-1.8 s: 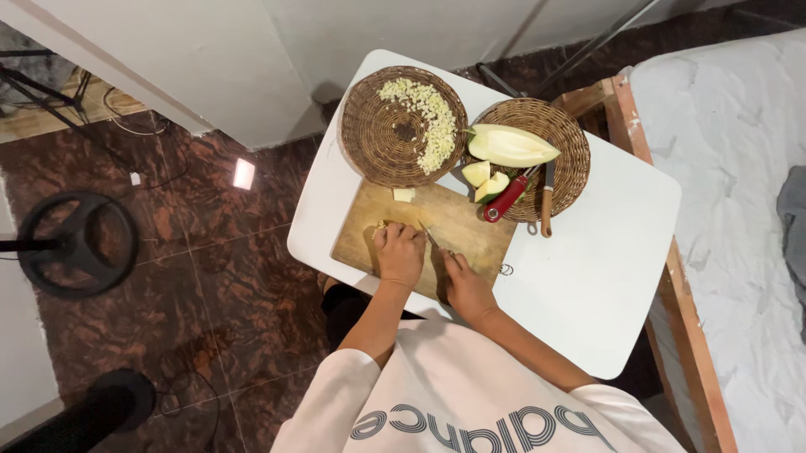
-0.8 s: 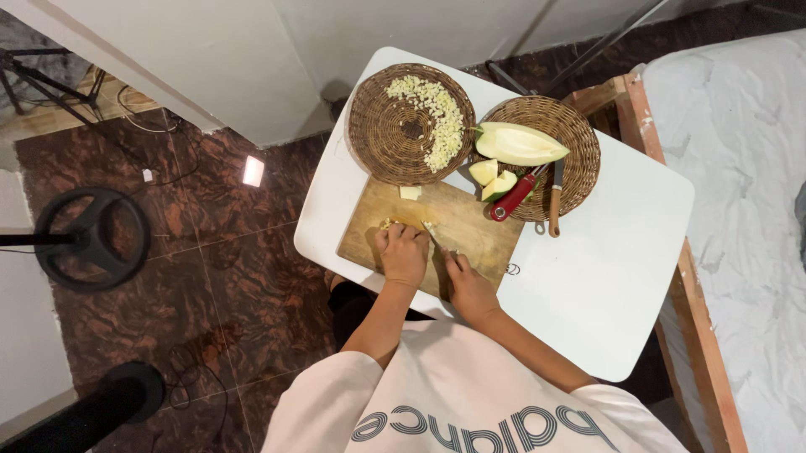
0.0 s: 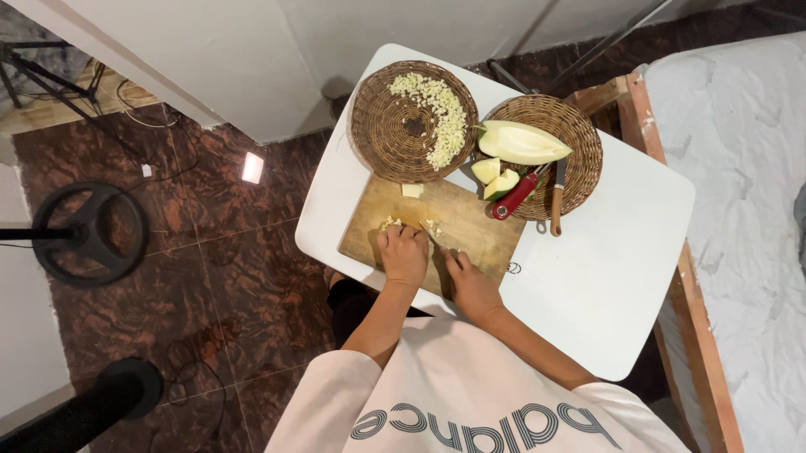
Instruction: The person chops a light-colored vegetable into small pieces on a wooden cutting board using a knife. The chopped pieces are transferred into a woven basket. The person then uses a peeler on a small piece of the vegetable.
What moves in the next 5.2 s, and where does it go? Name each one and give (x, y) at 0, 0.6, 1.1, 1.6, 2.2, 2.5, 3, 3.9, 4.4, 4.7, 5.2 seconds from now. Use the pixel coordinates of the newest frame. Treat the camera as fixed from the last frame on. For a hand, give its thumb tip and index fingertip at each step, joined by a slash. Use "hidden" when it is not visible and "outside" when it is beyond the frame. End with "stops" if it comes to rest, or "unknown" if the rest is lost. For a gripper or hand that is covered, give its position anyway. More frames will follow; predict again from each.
small dark-handled kitchen knife: (438, 245) (439, 250) (439, 250) (439, 253) (440, 255) (449, 262) (462, 268) (429, 255) (435, 254) (437, 249) (452, 220)
bunch of finely cut pale vegetable bits: (429, 228) (428, 229) (430, 230) (431, 232) (432, 232) (435, 232) (435, 232) (409, 228) (414, 217) (411, 216) (404, 222)
left hand: (423, 239)/(424, 240) (425, 239)/(419, 216) (425, 240)/(420, 218) (424, 242)/(417, 218) (424, 241)/(418, 218) (422, 240)/(417, 218) (437, 259)/(410, 220) (409, 243)/(414, 222) (410, 244)/(417, 225) (409, 246)/(414, 232) (413, 205)/(406, 189)
right hand: (457, 284)/(446, 248) (455, 285)/(447, 255) (454, 283)/(445, 252) (455, 288)/(447, 254) (457, 291)/(448, 257) (476, 299)/(456, 269) (462, 297)/(469, 263) (433, 276)/(429, 249) (439, 274)/(438, 249) (443, 271)/(440, 247) (456, 240)/(456, 215)

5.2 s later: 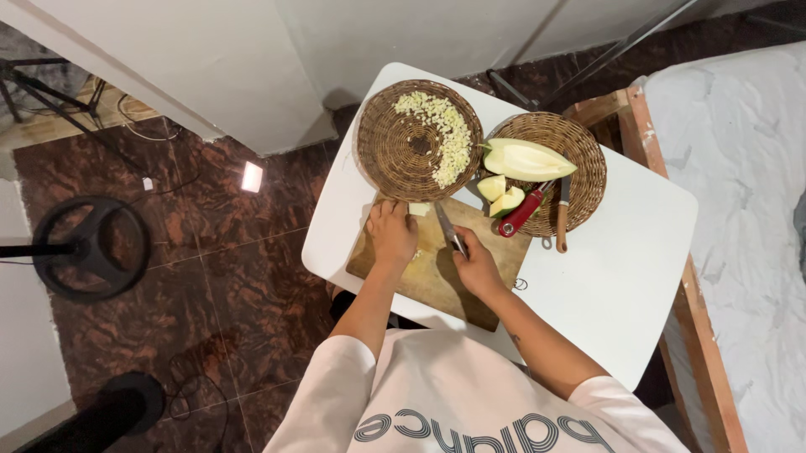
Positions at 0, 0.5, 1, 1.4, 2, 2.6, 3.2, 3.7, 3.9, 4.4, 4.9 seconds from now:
small dark-handled kitchen knife: (452, 234) (457, 251) (458, 225) (469, 238) (466, 265) (482, 268) (457, 264) (442, 263) (457, 261) (453, 259) (449, 256)
flat pale vegetable slice: (419, 210) (426, 220) (427, 222) (439, 232) (440, 244) (442, 246) (418, 280) (395, 252) (417, 249) (431, 240) (433, 244)
small green-edged vegetable slice: hidden (431, 208) (428, 207) (449, 225) (457, 231) stops
left hand: (412, 220)/(406, 203) (414, 223)/(404, 206) (413, 228)/(411, 203) (440, 240)/(439, 222) (403, 208)/(411, 199) (437, 255)/(438, 242) (419, 286)/(420, 276) (398, 256)/(394, 241) (419, 251)/(417, 239) (432, 249)/(428, 233) (434, 253)/(429, 235)
right hand: (456, 254)/(456, 229) (462, 270)/(459, 243) (464, 242)/(459, 218) (478, 256)/(473, 231) (476, 288)/(473, 262) (490, 289)/(486, 263) (463, 285)/(461, 258) (451, 284)/(448, 259) (463, 284)/(461, 256) (463, 285)/(459, 255) (463, 284)/(453, 254)

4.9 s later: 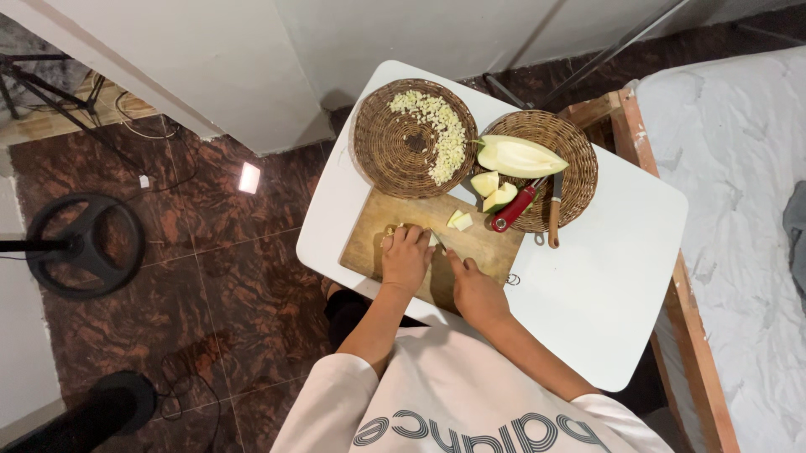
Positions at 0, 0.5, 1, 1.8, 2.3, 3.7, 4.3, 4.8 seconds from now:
right hand: (461, 281)/(452, 250) (462, 283)/(450, 249) (472, 296)/(462, 264) (467, 301)/(454, 265) (459, 288)/(448, 253) stops

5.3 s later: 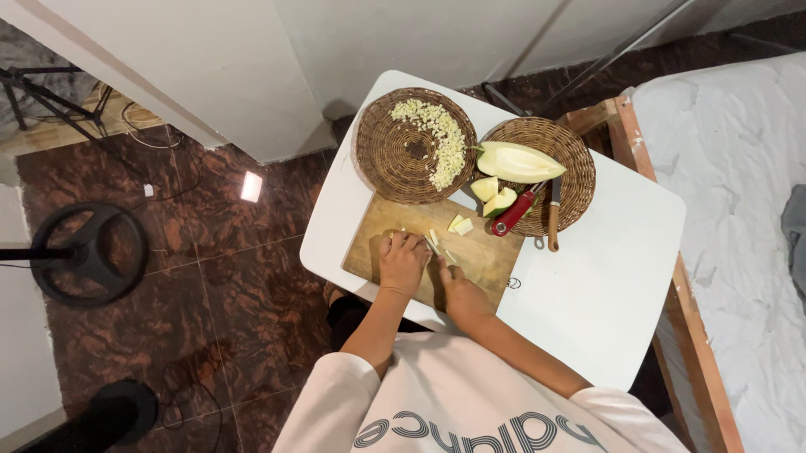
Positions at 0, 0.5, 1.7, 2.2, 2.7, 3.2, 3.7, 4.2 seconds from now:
small dark-handled kitchen knife: (440, 258) (448, 266) (445, 279) (460, 263) (450, 257) (449, 259) (459, 266) (472, 281)
right hand: (453, 294)/(444, 258) (467, 302)/(455, 268) (469, 306)/(445, 279) (477, 296)/(467, 266) (464, 289)/(454, 257) (466, 291)/(455, 259) (468, 292)/(462, 260) (480, 310)/(479, 279)

